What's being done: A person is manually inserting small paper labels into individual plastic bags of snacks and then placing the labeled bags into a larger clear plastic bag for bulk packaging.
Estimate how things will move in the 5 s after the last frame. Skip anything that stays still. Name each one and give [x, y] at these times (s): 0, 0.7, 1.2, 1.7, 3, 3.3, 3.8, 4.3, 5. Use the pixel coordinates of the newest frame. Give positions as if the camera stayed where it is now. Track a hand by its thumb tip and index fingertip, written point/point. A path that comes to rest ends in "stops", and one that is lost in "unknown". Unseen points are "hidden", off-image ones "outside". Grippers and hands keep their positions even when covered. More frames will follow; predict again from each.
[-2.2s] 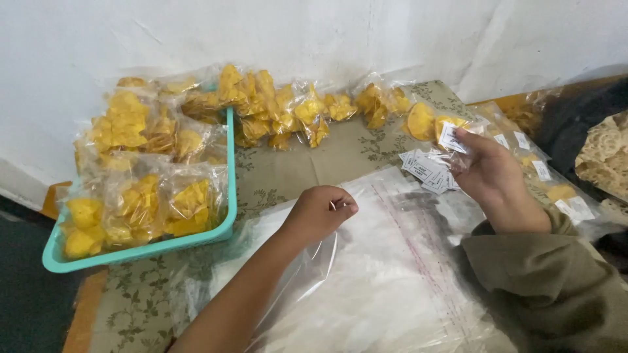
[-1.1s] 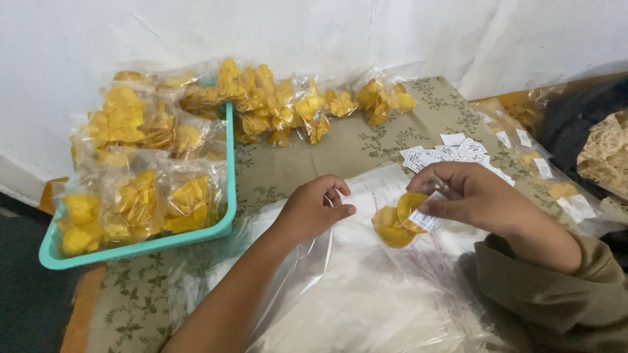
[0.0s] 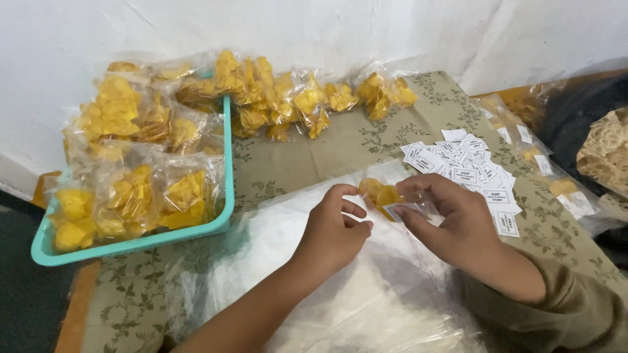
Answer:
small bag of yellow chips: [385, 198] [363, 259] [366, 278] hidden [331, 283] [324, 278] [313, 312] [296, 314] [318, 299]
large clear plastic bag: [368, 279] [363, 281] [370, 293] [398, 312] [390, 274] [389, 276] [379, 283] [373, 280] [357, 257]
left hand: [369, 227]/[353, 195] [378, 247]/[362, 191] [379, 227]/[379, 201] [458, 261]/[452, 237] [311, 283]/[321, 250] [315, 293]/[324, 258] [316, 298]/[301, 282] [289, 283]/[275, 265] [326, 311]/[309, 268]
right hand: [404, 213]/[404, 188] [381, 241]/[362, 237] [387, 251]/[375, 254] [364, 270]/[370, 272] [364, 278]/[360, 268] [356, 286]/[345, 269] [343, 311]/[335, 310] [494, 256]/[427, 272] [378, 116]/[376, 104]

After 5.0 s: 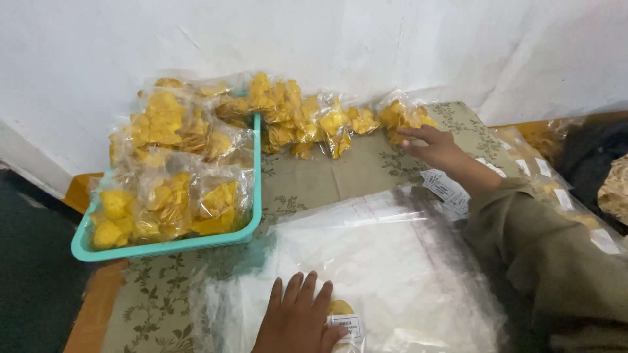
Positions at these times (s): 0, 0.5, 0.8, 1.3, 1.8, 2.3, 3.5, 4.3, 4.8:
small bag of yellow chips: [394, 120] [398, 127] [374, 190] [363, 330] [354, 312] [338, 292] [341, 302] [340, 303] [339, 309]
small white paper label: hidden hidden hidden hidden hidden hidden [439, 192] [378, 271] [366, 274]
left hand: [343, 331]/[328, 285] [345, 326]/[325, 283] [354, 322]/[340, 269] [361, 334]/[336, 334] [358, 332]/[352, 306] [340, 309]/[332, 278] [343, 325]/[343, 291] [343, 320]/[334, 289] [336, 311]/[337, 296]
right hand: [403, 141]/[400, 130] [402, 141]/[401, 134] [423, 241]/[396, 201] [434, 300]/[388, 306] [441, 236]/[433, 232] [490, 178]/[477, 171] [455, 192]/[453, 183] [394, 274]/[396, 269] [385, 275]/[375, 259]

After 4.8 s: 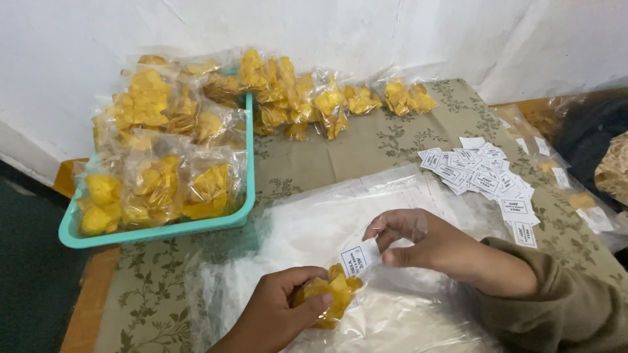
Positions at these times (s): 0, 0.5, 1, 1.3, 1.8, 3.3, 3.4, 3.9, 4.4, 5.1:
small bag of yellow chips: [332, 294] [328, 292] [325, 298] [325, 299] [325, 301] [325, 304] [329, 308] [389, 263] [464, 189] [468, 180]
small white paper label: [360, 258] [358, 267] [351, 276] [348, 282] [345, 287] [329, 302] [334, 310] [402, 252] [473, 175] [479, 165]
left hand: [329, 296]/[330, 280] [326, 291]/[331, 279] [327, 293]/[330, 275] [329, 296]/[335, 288] [330, 297]/[339, 282] [318, 285]/[330, 275] [326, 295]/[338, 284] [308, 276]/[320, 269] [325, 285]/[321, 266] [322, 273]/[325, 274]
right hand: [379, 259]/[369, 243] [372, 263]/[369, 253] [369, 267]/[359, 258] [363, 278]/[360, 269] [361, 276]/[365, 267] [403, 253]/[429, 271] [398, 304]/[394, 271] [426, 238]/[407, 228] [487, 168]/[485, 182] [495, 157]/[487, 168]

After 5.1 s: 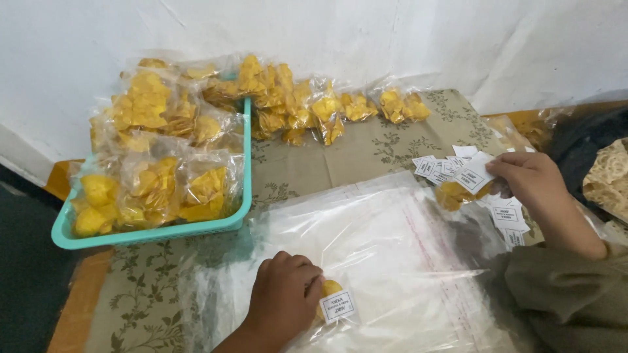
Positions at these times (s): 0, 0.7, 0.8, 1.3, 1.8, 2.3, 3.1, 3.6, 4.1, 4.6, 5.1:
small bag of yellow chips: [463, 187] [470, 203] [475, 191] [425, 217] [442, 229] [460, 217] [357, 248] [316, 260] [283, 262] stops
small white paper label: [474, 174] [481, 184] [491, 173] [444, 203] [459, 212] [475, 197] [374, 238] [335, 257] hidden hidden hidden
large clear plastic bag: [378, 270] [382, 257] [382, 260] [383, 261] [384, 262] [386, 263] [385, 254] [376, 262] [371, 265] [367, 260] [367, 260]
left hand: [319, 278]/[322, 279] [314, 274]/[319, 264] [314, 273]/[319, 266] [314, 271]/[319, 267] [314, 271]/[320, 269] [314, 270]/[320, 267] [335, 291]/[335, 266] [346, 314]/[336, 258] [342, 317]/[331, 257] stops
right hand: [489, 166]/[481, 176] [489, 171]/[485, 181] [507, 165]/[504, 165] [464, 208]/[441, 197] [481, 208]/[461, 204] [489, 192]/[475, 199] [390, 236]/[382, 236] [354, 252]/[357, 243] [366, 284]/[337, 276] [582, 174]/[552, 177] [320, 134]/[338, 132]

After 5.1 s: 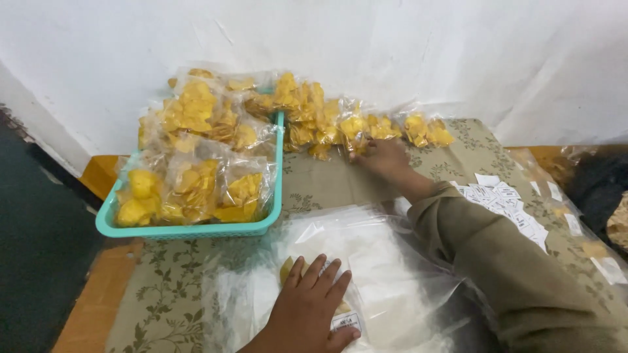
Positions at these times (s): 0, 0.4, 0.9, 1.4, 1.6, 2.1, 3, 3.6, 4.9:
small bag of yellow chips: [353, 134] [363, 137] [377, 322] [376, 332] [368, 326] [367, 321] [351, 306] [352, 311] [357, 316]
small white paper label: hidden hidden hidden hidden hidden hidden hidden [460, 181] [389, 285]
left hand: [358, 335]/[348, 274] [357, 338]/[349, 273] [371, 332]/[360, 304] [365, 348]/[377, 297] [356, 349]/[360, 277] [363, 322]/[366, 316] [350, 312]/[352, 287] [355, 316]/[355, 295] [363, 320]/[363, 305]
right hand: [349, 153]/[365, 152] [368, 161]/[375, 152] outside/[386, 311] [418, 289]/[385, 322] [408, 300]/[408, 291] [443, 248]/[442, 241] [447, 197]/[457, 182] [454, 190]/[454, 182] [404, 276]/[400, 274]

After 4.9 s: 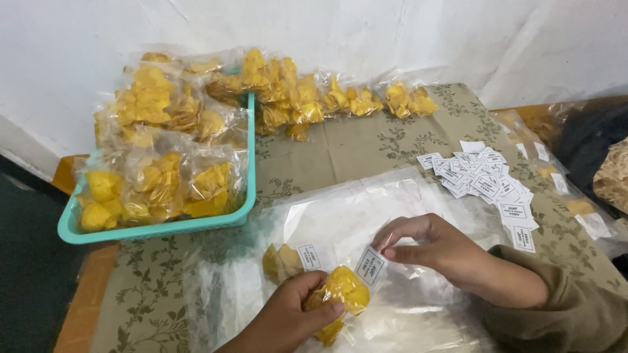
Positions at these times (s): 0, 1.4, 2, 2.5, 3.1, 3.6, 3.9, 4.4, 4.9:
small bag of yellow chips: [339, 299] [344, 305] [342, 318] [339, 322] [426, 165] [475, 193] [464, 204] [456, 213] [443, 204]
small white paper label: [370, 266] [358, 300] [352, 320] [349, 326] [441, 167] [481, 185] [467, 196] [459, 203] [450, 198]
left hand: [343, 304]/[345, 288] [338, 303]/[343, 283] [337, 299]/[355, 290] [339, 307]/[353, 286] [338, 291]/[330, 256] [317, 272]/[318, 270] [308, 267]/[309, 264] [315, 272]/[317, 264] [311, 270]/[315, 263]
right hand: [384, 255]/[380, 253] [407, 268]/[389, 275] [391, 275]/[394, 286] [390, 322]/[390, 264] [462, 165]/[458, 152] [496, 164]/[492, 183] [473, 174]/[468, 183] [462, 184]/[457, 191] [459, 183]/[448, 187]

